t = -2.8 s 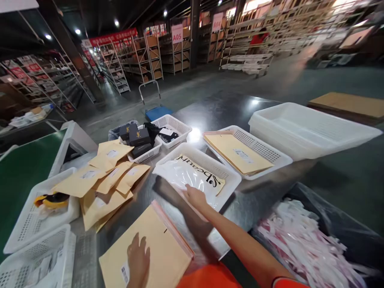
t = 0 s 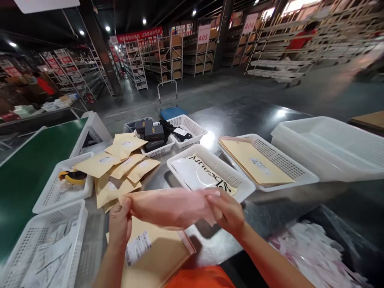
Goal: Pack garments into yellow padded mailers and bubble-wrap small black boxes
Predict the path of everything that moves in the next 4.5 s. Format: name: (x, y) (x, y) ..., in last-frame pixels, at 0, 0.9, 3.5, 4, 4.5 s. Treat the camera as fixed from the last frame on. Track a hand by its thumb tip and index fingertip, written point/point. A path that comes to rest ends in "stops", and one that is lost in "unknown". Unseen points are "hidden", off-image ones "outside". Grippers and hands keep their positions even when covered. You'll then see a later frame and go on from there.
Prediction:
white garment in clear plastic bag: (173, 207) (179, 211) (178, 237) (183, 237) hidden
yellow padded mailer with label: (153, 252) (153, 252) (127, 250) (140, 246) (136, 247)
left hand: (129, 198)/(131, 200) (136, 210)/(137, 207) (157, 263)/(160, 269) (171, 262)/(173, 266) (153, 243)/(148, 224)
right hand: (203, 202)/(196, 197) (203, 188)/(209, 185) (181, 233)/(175, 226) (183, 230)/(179, 222) unknown

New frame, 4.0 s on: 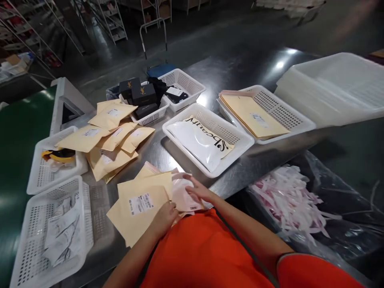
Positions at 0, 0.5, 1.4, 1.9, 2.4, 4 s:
yellow padded mailer with label: (146, 205) (143, 206) (141, 213) stops
pink adhesive backing strip: hidden hidden hidden (166, 184) (203, 133) hidden
left hand: (176, 212)/(177, 215) (157, 201)/(151, 187) (164, 200)/(155, 185) (166, 199)/(156, 185) (165, 197)/(156, 182) (155, 191)/(149, 182)

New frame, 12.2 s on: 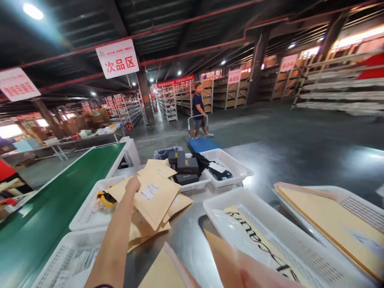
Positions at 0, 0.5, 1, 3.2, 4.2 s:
white garment in clear plastic bag: (249, 281) (263, 275) outside outside outside
yellow padded mailer with label: (165, 274) (165, 274) (165, 274) (165, 274) outside

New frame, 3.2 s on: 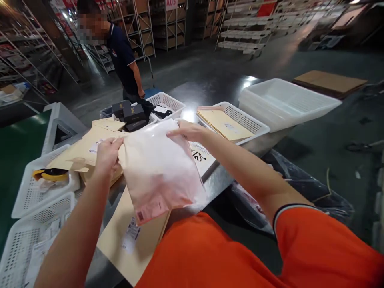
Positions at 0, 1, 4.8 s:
white garment in clear plastic bag: (159, 170) (180, 187) hidden
yellow padded mailer with label: (133, 236) (132, 226) (143, 216)
left hand: (126, 136)/(124, 142) (153, 204)/(155, 201) (153, 209)/(149, 197)
right hand: (162, 131)/(166, 130) (174, 167)/(175, 172) unknown

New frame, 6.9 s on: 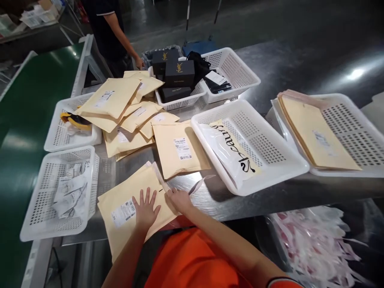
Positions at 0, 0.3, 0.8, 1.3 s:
pink adhesive backing strip: (197, 186) (195, 188) (186, 185) (187, 184)
left hand: (157, 204)/(155, 191) (158, 204)/(152, 190) (158, 196)/(151, 176) (154, 192)/(151, 178)
right hand: (172, 195)/(170, 195) (168, 198)/(167, 197) (162, 199)/(163, 199) (162, 198)/(163, 198)

